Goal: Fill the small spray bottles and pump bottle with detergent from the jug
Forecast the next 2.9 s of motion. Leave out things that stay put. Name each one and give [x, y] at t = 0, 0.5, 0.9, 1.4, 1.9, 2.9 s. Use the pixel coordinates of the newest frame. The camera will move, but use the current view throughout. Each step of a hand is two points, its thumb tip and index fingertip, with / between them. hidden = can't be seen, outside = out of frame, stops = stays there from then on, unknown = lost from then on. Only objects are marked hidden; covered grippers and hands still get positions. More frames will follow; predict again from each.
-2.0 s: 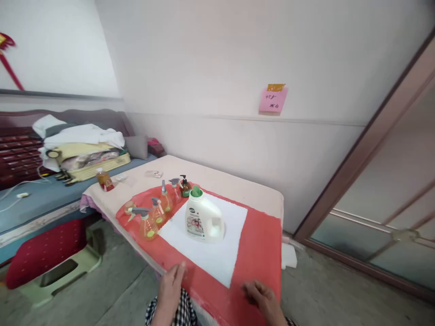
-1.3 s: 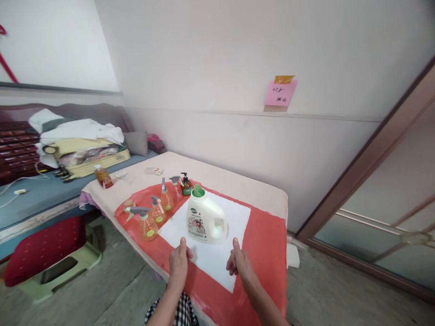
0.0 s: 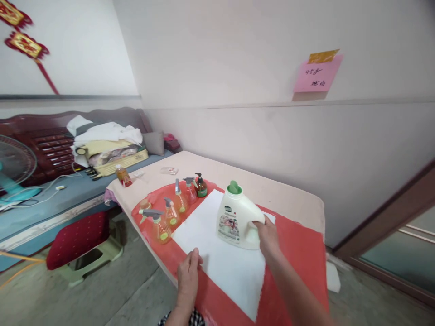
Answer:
white detergent jug with green spout: [239, 219] [248, 217] [249, 213] stops
ribbed yellow spray bottle body: [162, 231] [162, 231] [159, 228] [240, 237] [238, 245] [236, 257]
grey spray head with pale green trigger: [152, 216] [152, 216] [151, 215] [222, 204] [217, 214] [222, 216]
left hand: [195, 249]/[201, 264] [175, 240]/[169, 238] [169, 224]/[153, 223] [249, 235]/[238, 219] [225, 219]/[228, 220] [227, 221]/[230, 227]
right hand: [253, 220]/[252, 215] [266, 225]/[275, 220] [256, 238]/[260, 232] [261, 236]/[243, 230] unknown

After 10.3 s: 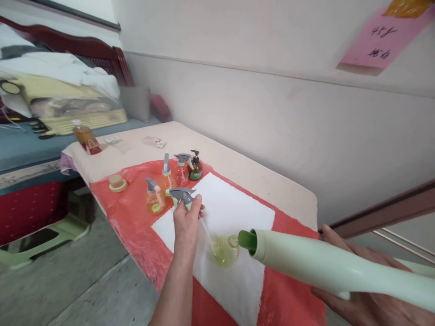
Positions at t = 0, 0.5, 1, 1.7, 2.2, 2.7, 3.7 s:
ribbed yellow spray bottle body: [226, 250] [226, 250] [226, 250] [242, 247] [282, 261] [295, 284] [273, 265]
grey spray head with pale green trigger: [182, 197] [181, 195] [175, 195] [221, 203] [233, 211] [231, 216] [214, 213]
left hand: [199, 194]/[198, 200] [198, 194]/[198, 200] [192, 193]/[196, 200] [239, 211]/[239, 209] [247, 216]/[254, 220] [245, 220]/[244, 226] [232, 217]/[229, 219]

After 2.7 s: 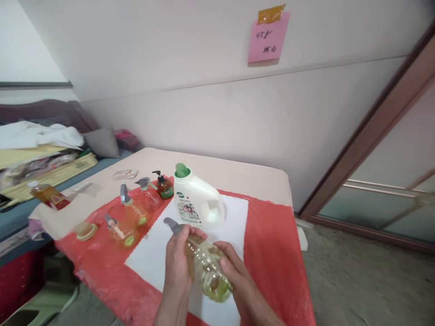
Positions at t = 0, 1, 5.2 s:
ribbed yellow spray bottle body: [209, 271] [201, 260] [258, 204]
grey spray head with pale green trigger: [173, 226] [157, 229] [263, 183]
smooth yellow spray bottle body: [124, 235] [124, 235] [205, 261]
left hand: [187, 225]/[191, 231] [175, 227]/[178, 229] unknown
right hand: [219, 263]/[214, 247] [215, 274]/[208, 252] [211, 277]/[215, 256]

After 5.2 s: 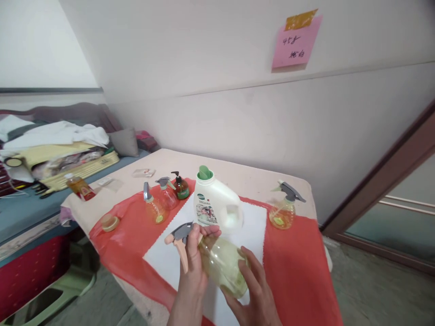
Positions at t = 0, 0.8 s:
right hand: [233, 285]/[241, 263] [233, 303]/[230, 248]

